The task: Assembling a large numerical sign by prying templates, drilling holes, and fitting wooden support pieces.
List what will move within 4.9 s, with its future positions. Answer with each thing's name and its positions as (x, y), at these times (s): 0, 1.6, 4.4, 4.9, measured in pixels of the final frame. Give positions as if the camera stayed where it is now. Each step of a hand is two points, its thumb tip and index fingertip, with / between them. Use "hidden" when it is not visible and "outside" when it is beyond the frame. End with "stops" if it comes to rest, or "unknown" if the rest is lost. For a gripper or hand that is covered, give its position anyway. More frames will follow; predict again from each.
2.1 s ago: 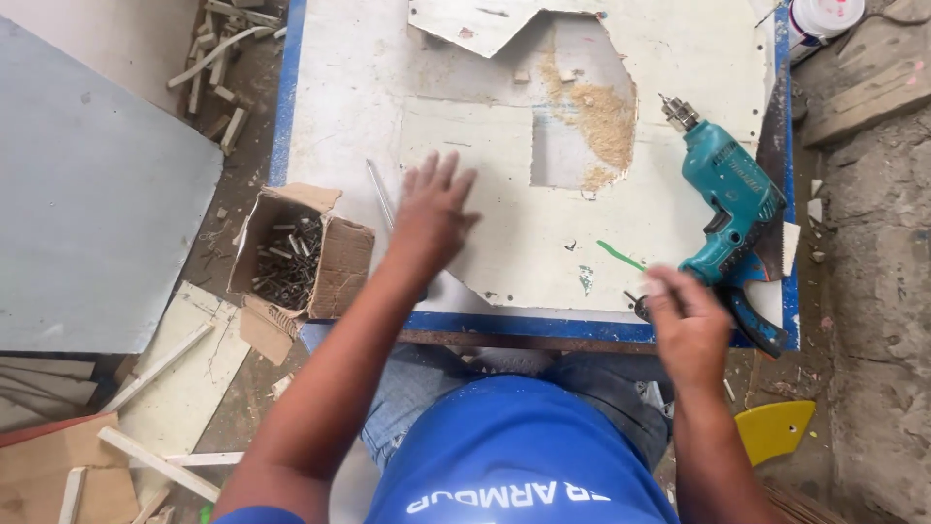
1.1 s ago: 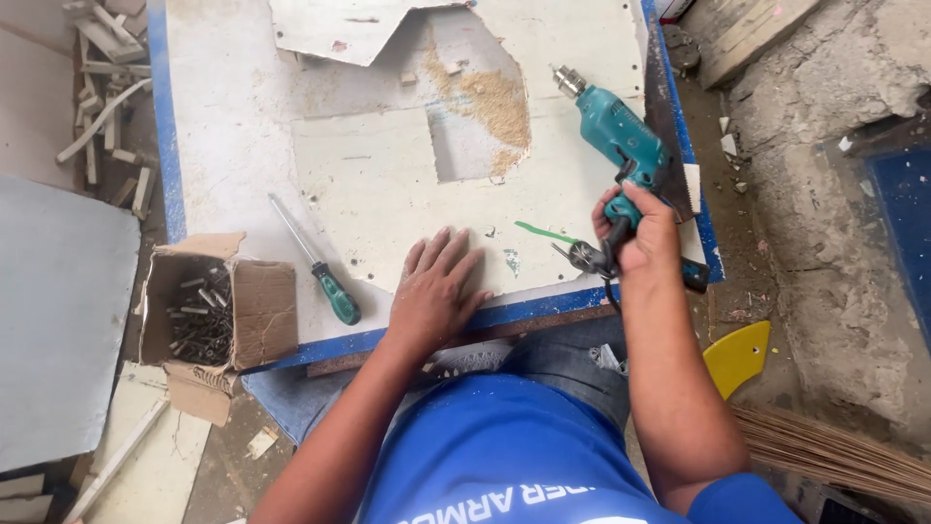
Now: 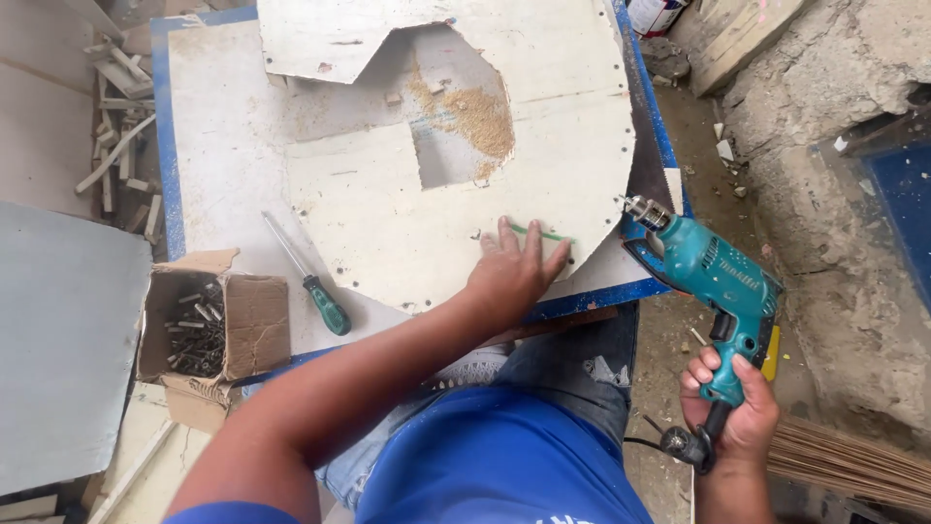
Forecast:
teal corded electric drill: (719, 277) (547, 220) (539, 208) (539, 208)
large plywood numeral cutout: (465, 218) outside hidden hidden
left hand: (537, 273)/(571, 240) outside outside outside
right hand: (736, 361)/(720, 349) (575, 274)/(579, 274) unknown

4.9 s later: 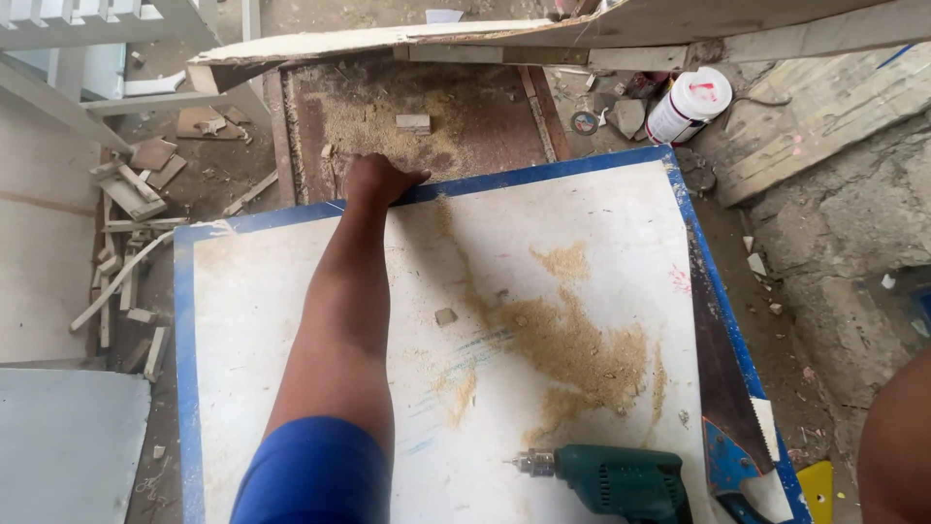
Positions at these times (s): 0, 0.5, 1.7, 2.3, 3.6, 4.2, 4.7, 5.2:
teal corded electric drill: (623, 482) (623, 482) (622, 475) (644, 510) outside outside (706, 523) hidden
large plywood numeral cutout: hidden (501, 34) (555, 497) (563, 523) (545, 511) (547, 484) (550, 457) (547, 453)
mitred wooden strip with drilled holes: hidden (496, 319) outside outside outside outside outside outside
short white wooden block: hidden (501, 279) outside outside outside outside outside outside
left hand: (427, 176)/(384, 172) (490, 262)/(483, 283) outside outside outside outside outside outside

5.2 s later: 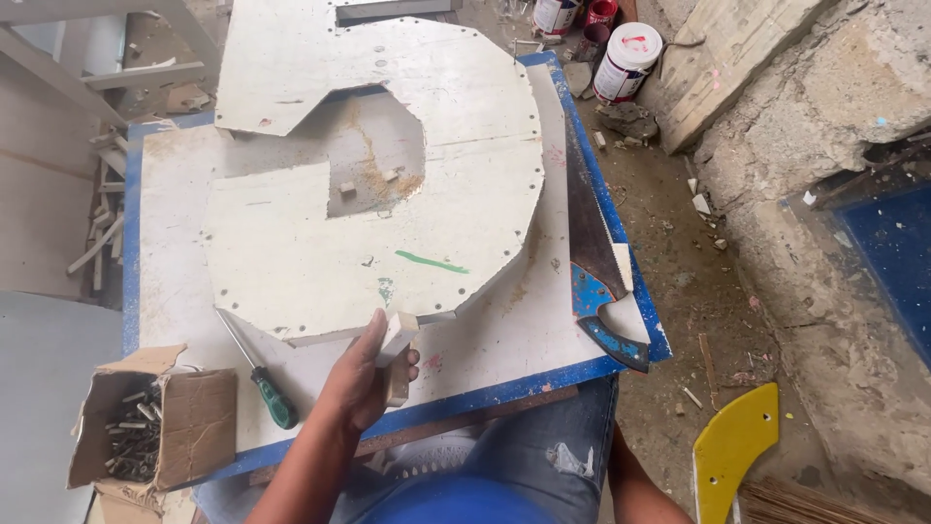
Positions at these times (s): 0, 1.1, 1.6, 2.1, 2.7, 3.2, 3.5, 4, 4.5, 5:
large plywood numeral cutout: (400, 240) (367, 211) (492, 79) (248, 84) (330, 260) (337, 270) (337, 260) (327, 252) (300, 254) (300, 254)
mitred wooden strip with drilled holes: (397, 381) (365, 374) (527, 318) (494, 366) (399, 400) (325, 426) (293, 419) (323, 383) (351, 349) (377, 317)
short white wooden block: (397, 336) (347, 331) (527, 261) (499, 330) (411, 361) (344, 385) (308, 383) (229, 331) (341, 322) (449, 313)
left hand: (380, 308)/(414, 331) (309, 307)/(336, 321) (482, 226)/(545, 243) (497, 285)/(522, 304) (336, 332)/(368, 339) (310, 347)/(316, 346) (276, 342)/(271, 349) (235, 303)/(216, 294) (284, 289)/(287, 283) (347, 271)/(378, 267)
right hand: (614, 413)/(614, 418) (481, 106)/(493, 79) unknown

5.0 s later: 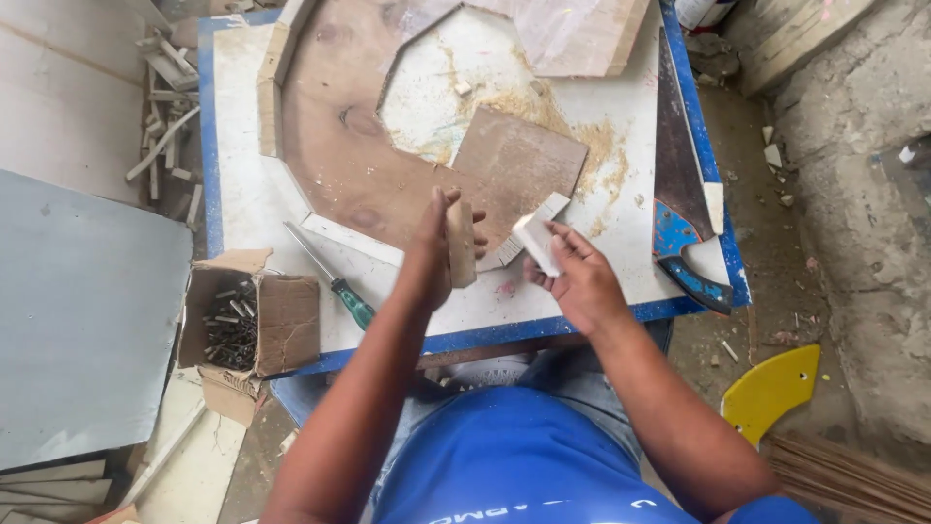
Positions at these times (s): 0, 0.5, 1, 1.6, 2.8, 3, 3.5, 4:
mitred wooden strip with drilled holes: (461, 243) (532, 196) (585, 164) (587, 162) (577, 159) (578, 160) (574, 163) (589, 154)
short white wooden block: (537, 245) (558, 291) (562, 274) stops
left hand: (440, 192)/(461, 193) (541, 185)/(528, 156) (583, 173)/(579, 161) (584, 183)/(570, 151) (577, 183)/(560, 177) (577, 176)/(564, 179) (556, 147)/(579, 146) (596, 158)/(584, 107)
right hand: (556, 240)/(540, 225) (547, 289)/(558, 255) (552, 285)/(559, 260) (554, 281)/(563, 257) stops

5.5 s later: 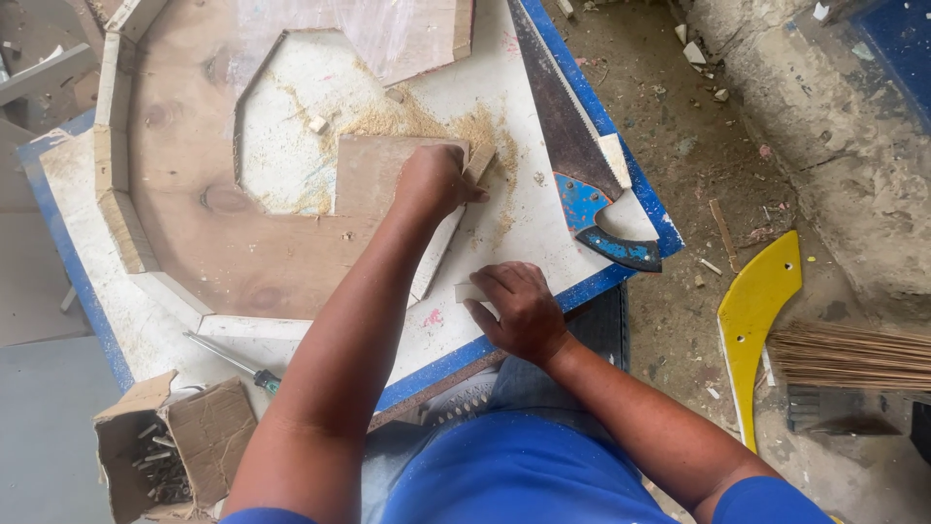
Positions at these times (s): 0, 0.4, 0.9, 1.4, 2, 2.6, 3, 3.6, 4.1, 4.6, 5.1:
mitred wooden strip with drilled holes: (477, 164) (463, 168) (456, 156) stops
left hand: (483, 196)/(462, 181) (433, 168)/(428, 166) (477, 186)/(439, 156) (431, 159)/(451, 155) (475, 184)/(446, 159) (472, 184)/(446, 158) (473, 178)/(446, 169) (468, 183)/(452, 173) stops

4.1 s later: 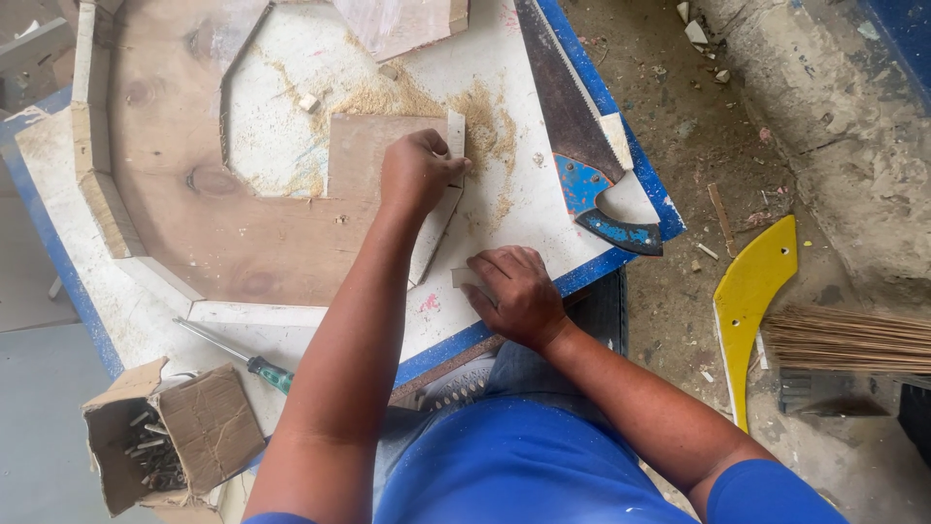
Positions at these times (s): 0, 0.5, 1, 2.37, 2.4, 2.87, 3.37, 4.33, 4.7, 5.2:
left hand: (465, 166)/(450, 156) (466, 168)/(450, 156) (466, 164)/(450, 154) (461, 156)/(445, 151) (460, 153)/(444, 150) (444, 221)/(420, 194) (413, 305)/(393, 280) unknown
right hand: (465, 283)/(467, 263) (460, 287)/(466, 264) (459, 288)/(465, 263) (469, 295)/(468, 262) (473, 297)/(468, 262) (522, 259)/(515, 226) (491, 265)/(484, 249) (475, 279)/(473, 262) (478, 280)/(475, 262) (474, 264)/(462, 251)

